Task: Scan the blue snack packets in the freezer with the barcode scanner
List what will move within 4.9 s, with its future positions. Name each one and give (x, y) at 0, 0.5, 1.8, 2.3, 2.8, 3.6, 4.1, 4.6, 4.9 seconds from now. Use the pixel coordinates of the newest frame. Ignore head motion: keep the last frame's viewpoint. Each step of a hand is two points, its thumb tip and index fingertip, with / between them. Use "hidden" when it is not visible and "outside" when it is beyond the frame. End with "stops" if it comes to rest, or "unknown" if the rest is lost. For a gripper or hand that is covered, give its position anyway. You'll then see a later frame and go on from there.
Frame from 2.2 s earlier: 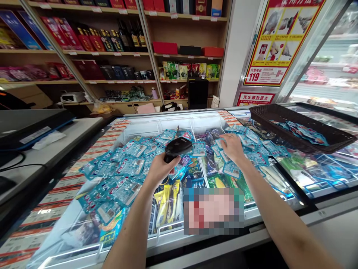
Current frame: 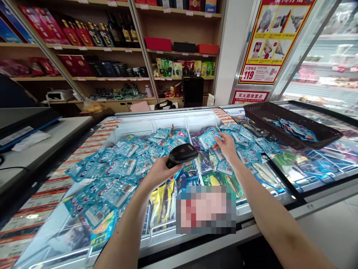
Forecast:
black barcode scanner: (182, 154) (182, 154) (161, 144) (157, 144) (161, 145) (177, 150) (179, 151) stops
blue snack packet: (209, 138) (209, 138) (222, 137) (222, 137) (222, 137) hidden hidden hidden hidden
blue snack packet: hidden hidden hidden hidden (193, 148) (208, 137) (205, 137) stops
left hand: (183, 166)/(179, 169) (184, 166)/(180, 170) (166, 155)/(163, 160) (161, 154)/(159, 160) (165, 156)/(162, 160) (179, 161)/(175, 166) (180, 164)/(174, 169) stops
right hand: (215, 137)/(215, 134) (215, 137)/(215, 134) (199, 146)/(196, 140) (173, 153)/(173, 139) (188, 155)/(197, 144) (213, 137)/(215, 138) (211, 139)/(212, 139) stops

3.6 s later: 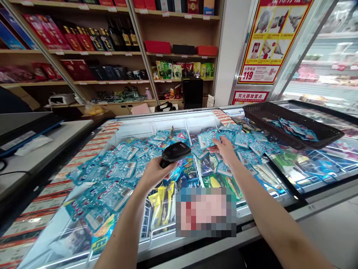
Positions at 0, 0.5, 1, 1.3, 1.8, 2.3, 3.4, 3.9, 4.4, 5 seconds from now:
blue snack packet: (207, 139) (204, 139) (204, 139) (204, 139) (206, 138) (226, 136) stops
blue snack packet: (199, 151) (199, 151) (199, 151) (199, 151) (199, 151) (199, 151) (197, 148) (206, 141) stops
right hand: (212, 139)/(214, 140) (210, 140)/(211, 140) (210, 141)/(210, 141) (210, 141)/(210, 141) (212, 139)/(212, 138) (234, 135)/(237, 131) (197, 154)/(203, 140) (209, 140)/(209, 143) stops

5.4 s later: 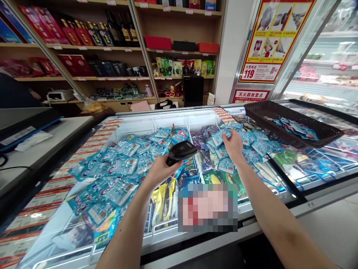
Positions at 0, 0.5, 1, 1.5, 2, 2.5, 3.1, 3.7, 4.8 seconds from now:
black barcode scanner: (182, 152) (168, 147) (100, 161) (64, 175) (112, 157) (145, 147) (157, 147) (180, 151) (184, 153)
blue snack packet: hidden hidden hidden hidden hidden (173, 135) (194, 130) (211, 134) (208, 137)
left hand: (183, 163)/(179, 166) (172, 159)/(168, 164) (109, 174)/(109, 183) (74, 188)/(74, 199) (119, 170)/(119, 177) (149, 157)/(146, 164) (160, 158)/(157, 164) (181, 163)/(175, 169) (186, 166)/(178, 172)
right hand: (224, 134)/(228, 132) (227, 137)/(228, 131) (153, 152)/(155, 139) (113, 162)/(119, 150) (156, 154)/(163, 145) (172, 136)/(170, 130) (192, 124)/(198, 125) (220, 135)/(221, 135) (218, 135)/(219, 135)

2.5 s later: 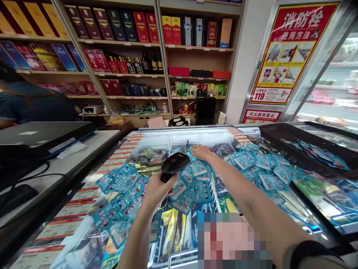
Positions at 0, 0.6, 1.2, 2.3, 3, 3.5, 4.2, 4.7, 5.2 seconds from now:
black barcode scanner: (175, 164) (185, 164) (207, 170) (211, 173) (205, 169) (201, 167) (201, 168) (203, 169) (206, 171)
blue snack packet: (194, 152) (216, 149) (235, 155) (232, 157) (257, 154) (258, 157) (258, 157) hidden hidden
blue snack packet: hidden hidden (229, 169) (229, 169) (229, 169) (229, 169) (240, 153) (241, 155) (239, 157)
left hand: (179, 174)/(175, 181) (189, 176)/(184, 181) (208, 183)/(201, 188) (213, 187)/(204, 192) (208, 182)/(200, 187) (204, 180)/(197, 185) (204, 180)/(197, 184) (206, 183)/(199, 186) (209, 185)/(201, 190)
right hand: (192, 153)/(190, 146) (213, 142)/(219, 143) (244, 156)/(244, 156) (242, 156)/(242, 156) (262, 156)/(263, 150) (221, 171)/(222, 157) (236, 156)/(238, 153) (239, 157)/(240, 154) (238, 157)/(238, 156)

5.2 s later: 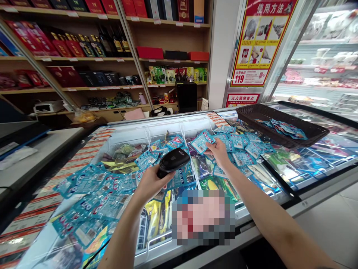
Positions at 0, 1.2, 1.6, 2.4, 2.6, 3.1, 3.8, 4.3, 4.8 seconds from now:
black barcode scanner: (173, 161) (175, 162) (169, 159) (162, 157) (160, 156) (161, 156) (168, 160) stops
blue snack packet: (202, 142) (202, 142) (210, 140) hidden hidden hidden hidden hidden hidden
blue snack packet: hidden hidden hidden hidden hidden (187, 149) (199, 144) stops
left hand: (176, 174)/(170, 180) (177, 175)/(171, 181) (171, 172)/(167, 178) (165, 169)/(161, 175) (163, 169)/(160, 174) (163, 169)/(160, 175) (170, 173)/(166, 177) (172, 174)/(166, 181) (172, 175)/(166, 181)
right hand: (207, 143)/(209, 142) (208, 142)/(210, 143) (212, 140)/(215, 138) (197, 152)/(194, 146) (179, 161)/(177, 149) (184, 157)/(189, 143) (204, 144)/(204, 143) stops

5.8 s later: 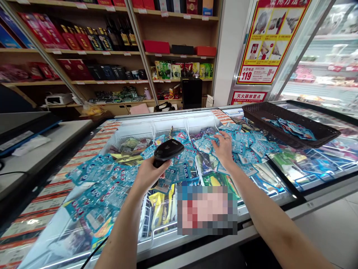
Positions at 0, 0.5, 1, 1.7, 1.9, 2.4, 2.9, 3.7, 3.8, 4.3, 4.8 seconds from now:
black barcode scanner: (168, 150) (169, 151) (167, 151) (175, 155) (175, 155) (176, 156) (176, 156) (168, 144) (168, 144) (164, 148) (170, 150)
blue snack packet: (189, 156) (189, 156) (195, 148) (200, 141) (200, 142) (200, 142) (201, 141) (220, 131) hidden hidden hidden
blue snack packet: hidden hidden hidden hidden hidden hidden hidden (185, 151) (185, 151) (189, 146) (204, 141)
left hand: (171, 163)/(167, 169) (171, 163)/(167, 169) (171, 163)/(167, 168) (175, 168)/(171, 174) (176, 169)/(171, 175) (177, 170)/(171, 176) (177, 169)/(171, 174) (171, 156)/(167, 160) (170, 156)/(166, 159) (167, 160)/(164, 163) (172, 163)/(168, 165)
right hand: (214, 140)/(214, 136) (189, 162)/(189, 149) (197, 149)/(199, 141) (207, 141)/(207, 138) (206, 141)/(206, 138) (206, 141)/(207, 137) (208, 140)/(208, 137) (215, 134)/(216, 128) (204, 138)/(204, 130) (190, 149)/(192, 136) (210, 139)/(212, 139)

